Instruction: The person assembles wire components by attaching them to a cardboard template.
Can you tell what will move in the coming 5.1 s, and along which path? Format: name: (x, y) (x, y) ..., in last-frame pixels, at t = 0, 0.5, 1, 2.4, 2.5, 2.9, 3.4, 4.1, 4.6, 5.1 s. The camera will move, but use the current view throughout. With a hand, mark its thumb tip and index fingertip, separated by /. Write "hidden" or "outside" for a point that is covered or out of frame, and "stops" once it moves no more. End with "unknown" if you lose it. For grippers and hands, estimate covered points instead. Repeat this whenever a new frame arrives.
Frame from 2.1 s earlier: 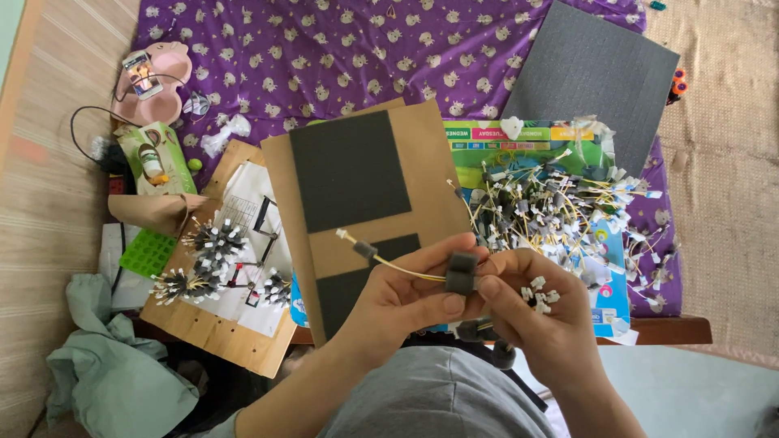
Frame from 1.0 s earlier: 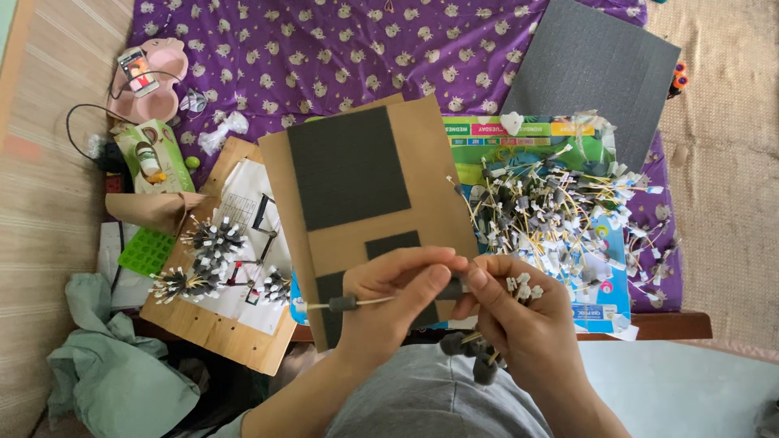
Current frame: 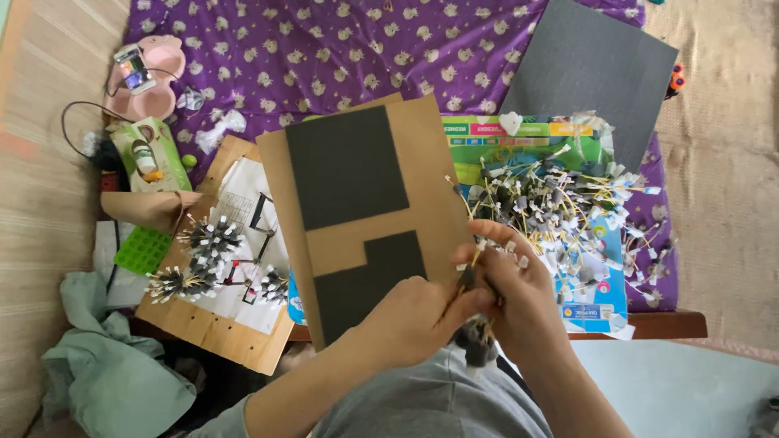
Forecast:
bunch of foam-wrapped wires: (487, 310) (502, 296) (577, 298) (450, 292) (457, 290) (490, 298) (496, 299) (516, 313) (525, 309) (541, 299)
yellow wire with white connectors: (466, 280) (494, 288) hidden hidden hidden hidden hidden hidden hidden hidden
yellow wire with white connectors: hidden hidden hidden (402, 243) (404, 242) (425, 216) (424, 212) (404, 300) (436, 259) (441, 229)
dark gray foam strip: (467, 275) (515, 277) hidden hidden hidden hidden hidden hidden hidden hidden
dark gray foam strip: hidden hidden hidden (283, 244) (327, 266) (452, 250) (457, 249) (443, 266) (471, 268) (489, 251)
left hand: (485, 294)/(463, 313) (504, 307)/(489, 329) (460, 211)/(472, 197) (276, 228)/(274, 208) (345, 242)/(342, 206) (452, 255)/(436, 250) (456, 254)/(434, 251) (426, 252)/(440, 240) (471, 265)/(482, 225) (464, 276)/(476, 271)
right hand: (491, 244)/(477, 232) (549, 254)/(510, 217) (576, 255)/(565, 240) (420, 266)/(422, 265) (428, 263)/(427, 260) (465, 260)/(465, 256) (470, 261)/(469, 256) (483, 281)/(478, 282) (487, 269)/(495, 279) (519, 247)/(523, 259)

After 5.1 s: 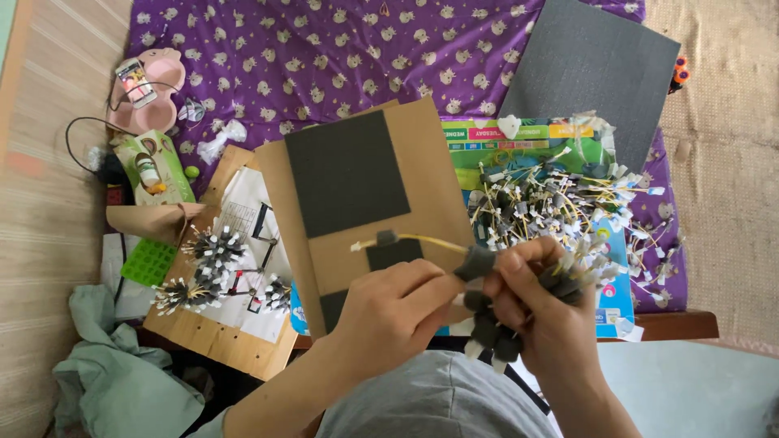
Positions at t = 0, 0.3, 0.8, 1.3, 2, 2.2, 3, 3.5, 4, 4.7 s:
bunch of foam-wrapped wires: (529, 310) (522, 321) (523, 324) (509, 320) (482, 307) (427, 318) (423, 319) (560, 286) (511, 289) (499, 300)
yellow wire with white connectors: (428, 241) (418, 255) (401, 270) (397, 301) hidden hidden hidden hidden hidden hidden
yellow wire with white connectors: hidden hidden hidden hidden hidden hidden hidden hidden (444, 247) (421, 216)
dark gray foam strip: (476, 263) (466, 262) (461, 271) (455, 286) hidden hidden hidden hidden hidden hidden
dark gray foam strip: hidden hidden hidden hidden hidden hidden (314, 294) (353, 262) (386, 291) (450, 264)
left hand: (450, 290)/(463, 284) (463, 290)/(469, 234) (458, 300)/(466, 244) (460, 303)/(461, 264) (369, 289)/(360, 265) (367, 297)/(367, 282) (297, 268)/(306, 283) (347, 271)/(349, 227) (386, 300)/(393, 291) (438, 276)/(429, 224)
right hand: (506, 258)/(511, 270) (490, 281)/(492, 279) (484, 278)/(484, 277) (482, 265)/(477, 294) (456, 296)/(449, 284) (443, 329)/(417, 305) (430, 331)/(416, 300) (537, 281)/(554, 275) (490, 253)/(487, 252) (468, 271)/(480, 265)

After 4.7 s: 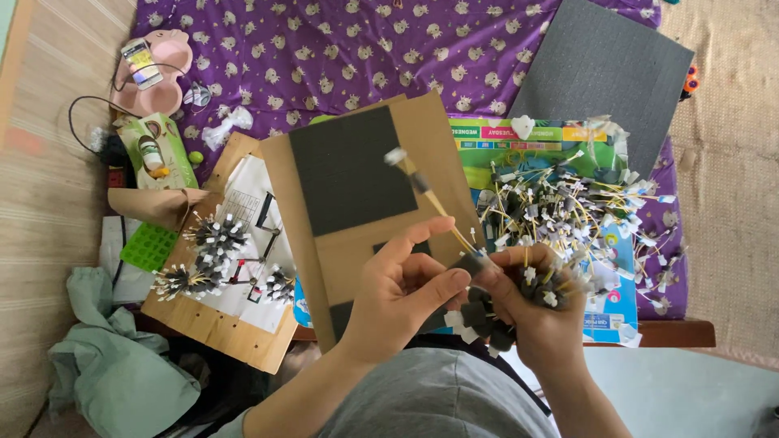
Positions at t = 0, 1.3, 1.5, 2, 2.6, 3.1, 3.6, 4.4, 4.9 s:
bunch of foam-wrapped wires: (517, 304) (528, 326) (527, 325) (541, 309) (547, 314) (534, 316) (521, 318) (509, 305) (424, 320)
yellow wire with white connectors: (442, 215) (419, 303) (421, 304) (425, 242) (452, 224) (424, 254) (411, 281) hidden hidden
dark gray foam strip: (470, 265) (456, 283) (456, 274) (489, 276) (491, 255) (475, 266) (468, 280) hidden hidden
left hand: (460, 278)/(451, 224) (438, 264)/(464, 255) (444, 251)/(464, 221) (495, 313)/(500, 308) (470, 282)/(480, 258) (478, 299)/(490, 245) (478, 298)/(489, 266) (416, 286)/(416, 283) (390, 311)/(379, 303)
right hand: (486, 273)/(499, 267) (497, 304)/(496, 295) (485, 309)/(490, 301) (506, 270)/(517, 272) (518, 283)/(525, 277) (498, 278)/(499, 272) (493, 268)/(486, 284) (471, 283)/(462, 272) (437, 331)/(417, 304)

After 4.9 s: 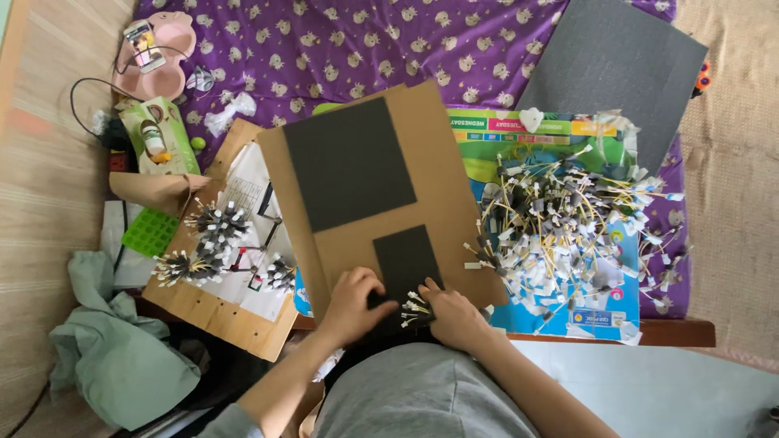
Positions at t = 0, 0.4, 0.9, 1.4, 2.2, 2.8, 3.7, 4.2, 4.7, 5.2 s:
bunch of foam-wrapped wires: (426, 310) (481, 298) (555, 306) (540, 321) (533, 319) (538, 319) (550, 318) (557, 322) (550, 331) (548, 334)
yellow wire with white connectors: hidden hidden hidden (479, 236) (458, 228) (426, 278) (463, 278) (456, 241) (436, 257) (426, 282)
dark gray foam strip: (375, 299) (281, 237) (395, 274) (476, 292) (489, 262) (485, 276) (491, 280) (501, 266) (492, 267) (485, 276)
left hand: (392, 300)/(381, 292) (221, 230)/(256, 222) (394, 269)/(401, 254) (466, 304)/(472, 274) (496, 272)/(479, 274) (468, 282)/(478, 271) (494, 293)/(515, 240) (473, 279)/(495, 272) (491, 306)/(513, 259) (487, 304)/(506, 259)
right hand: (439, 322)/(419, 295) (484, 315)/(482, 291) (548, 311)/(538, 291) (517, 290)/(509, 271) (507, 285)/(499, 270) (520, 270)/(505, 268) (519, 265)/(520, 281) (538, 267)/(529, 279) (520, 284)/(515, 277) (517, 276)/(513, 288)

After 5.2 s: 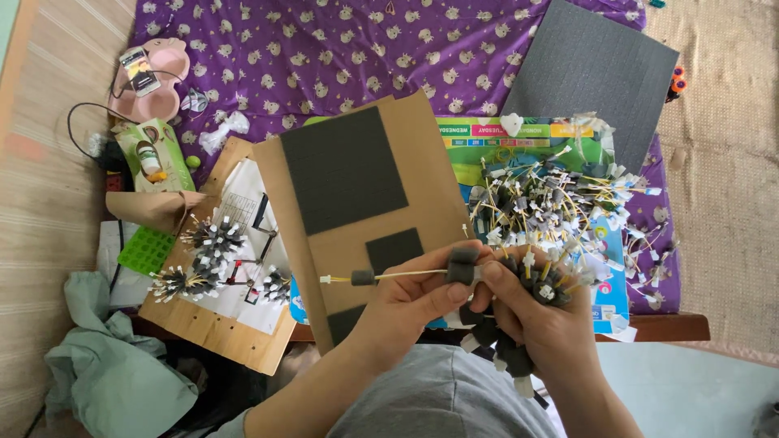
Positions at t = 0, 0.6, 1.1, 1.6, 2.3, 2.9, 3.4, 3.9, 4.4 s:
bunch of foam-wrapped wires: (523, 316) (514, 310) (508, 299) (462, 301) (430, 321) (526, 308) (501, 301) (489, 307) (501, 295)
yellow wire with white connectors: (408, 274) (400, 294) (469, 283) hidden hidden hidden hidden hidden hidden
yellow wire with white connectors: hidden hidden hidden hidden hidden hidden (444, 250) (433, 263) (455, 246)
dark gray foam strip: (463, 265) (458, 274) (492, 253) hidden hidden hidden hidden hidden hidden
dark gray foam strip: hidden hidden hidden hidden (277, 272) (386, 281) (411, 296) (374, 240) (379, 257)
left hand: (464, 290)/(482, 248) (462, 293)/(464, 259) (469, 305)/(448, 330) (384, 308)/(375, 287) (218, 250)/(251, 257) (386, 285)/(390, 260) (415, 295)/(416, 284) (366, 233)/(376, 235) (391, 253)/(394, 242)
right hand: (492, 264)/(490, 276) (487, 258)/(469, 268) (499, 255)/(475, 235) (458, 318)/(454, 299) (445, 330)/(425, 310) (510, 311)/(511, 299) (479, 266)/(481, 276) (467, 272)/(461, 268) (486, 256)/(476, 255)

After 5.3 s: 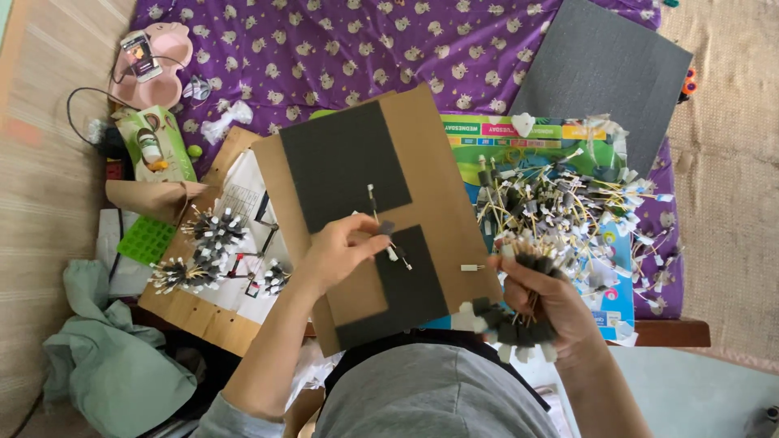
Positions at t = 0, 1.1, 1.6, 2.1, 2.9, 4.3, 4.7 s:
bunch of foam-wrapped wires: (523, 298) (517, 305) (520, 315) (522, 315) (523, 309) (529, 314) (537, 317)
yellow wire with white connectors: hidden (441, 221) (444, 226) (443, 226) (431, 228) (439, 272) (443, 238)
dark gray foam strip: (363, 238) (463, 263) (472, 266) (474, 266) hidden (483, 278) (494, 262)
left hand: (392, 248)/(386, 241) (465, 261)/(465, 270) (478, 263)/(475, 274) (480, 263)/(476, 274) (481, 258)/(465, 272) (472, 289)/(476, 286) (466, 285)/(476, 284)
right hand: (505, 264)/(492, 265) (496, 259)/(489, 253) (497, 267)/(493, 259) (499, 265)/(495, 259) (479, 280)/(486, 270) (502, 269)/(504, 281) (523, 261)/(520, 272)

